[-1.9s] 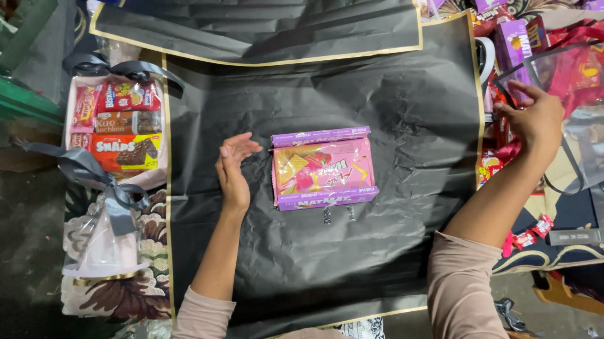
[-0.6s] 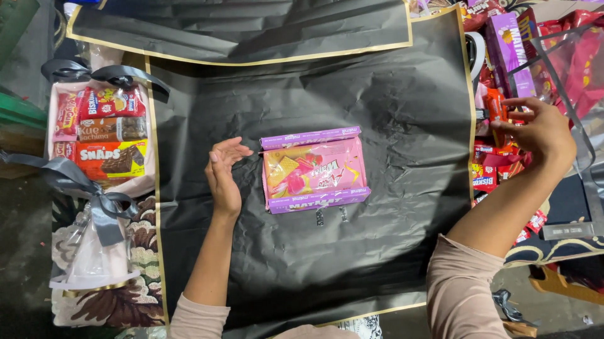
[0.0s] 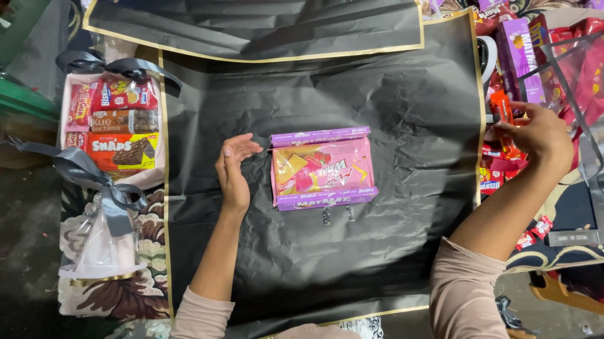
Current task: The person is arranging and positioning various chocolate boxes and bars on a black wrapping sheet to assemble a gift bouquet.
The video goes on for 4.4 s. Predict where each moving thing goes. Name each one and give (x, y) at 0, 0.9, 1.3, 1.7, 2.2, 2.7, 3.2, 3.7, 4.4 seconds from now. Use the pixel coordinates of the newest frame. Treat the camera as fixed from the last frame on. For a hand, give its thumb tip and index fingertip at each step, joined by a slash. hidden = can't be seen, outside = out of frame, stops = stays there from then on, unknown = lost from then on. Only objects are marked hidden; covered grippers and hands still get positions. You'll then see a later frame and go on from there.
orange Snaps chocolate packet: (504, 121) (497, 55) (352, 109) (349, 130) (430, 145) (410, 159) stops
pink Kue Sachima snack packet: (480, 97) (433, 93) (307, 152) (283, 191) (255, 160) (260, 148) (318, 172) (341, 163) (328, 170)
left hand: (226, 148)/(251, 138) (242, 145)/(259, 137) (299, 184)/(268, 138) (297, 183)/(272, 175) (273, 169)/(225, 141) (260, 162)/(231, 122) (315, 202)/(298, 142) (306, 234)/(295, 142) (300, 219)/(305, 165)
right hand: (497, 124)/(516, 105) (503, 70)/(507, 65) (370, 130)/(390, 99) (342, 145)/(358, 133) (433, 142)/(448, 121) (352, 139)/(348, 116) (320, 216)/(317, 143) (349, 203)/(347, 131) (336, 202)/(326, 154)

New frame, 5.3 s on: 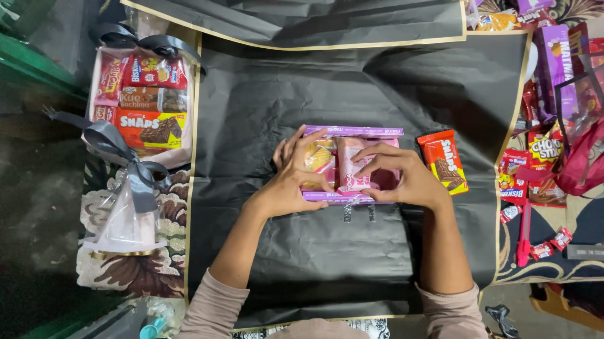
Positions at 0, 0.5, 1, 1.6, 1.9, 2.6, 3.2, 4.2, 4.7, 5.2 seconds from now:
left hand: (328, 209)/(332, 190) (327, 211)/(332, 193) (331, 210)/(330, 192) (330, 210)/(331, 192) (330, 210)/(332, 193) (317, 213)/(322, 190) (322, 224)/(321, 164) (305, 212)/(298, 130) (313, 210)/(306, 128) (328, 183)/(323, 133)
right hand: (362, 193)/(359, 177) (361, 192)/(359, 183) (364, 191)/(360, 182) (362, 193)/(360, 177) (361, 191)/(360, 182) (379, 138)/(372, 121) (380, 135)/(367, 123) (387, 196)/(394, 116) (382, 186)/(396, 112) (352, 197)/(352, 155)

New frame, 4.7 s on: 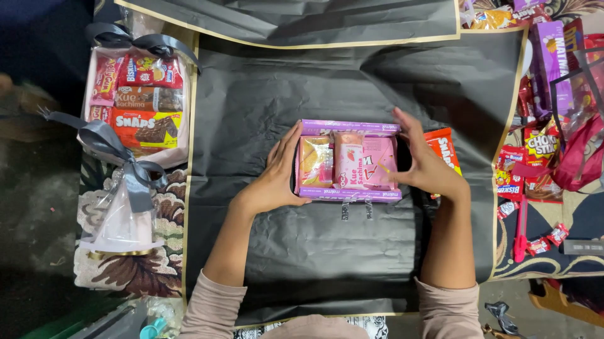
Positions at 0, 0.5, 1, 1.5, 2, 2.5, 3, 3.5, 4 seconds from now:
orange Snaps chocolate packet: (442, 153) (442, 153) (442, 153) (435, 163) (442, 149) (400, 130) (387, 131) (389, 136) (382, 142)
left hand: (310, 208)/(302, 126) (325, 180)/(319, 130) (321, 198)/(342, 152) (304, 167)/(324, 148) (297, 155)/(314, 145) (285, 142)/(277, 116) (281, 136)/(267, 108) (292, 117)/(292, 104) (314, 132)/(317, 119)
right hand: (378, 183)/(392, 109) (348, 194)/(348, 152) (355, 188)/(353, 145) (413, 152)/(438, 122) (447, 116)/(454, 109) (406, 102)/(415, 96) (377, 136)/(387, 94) (382, 145)/(415, 99) (371, 166)/(395, 114)

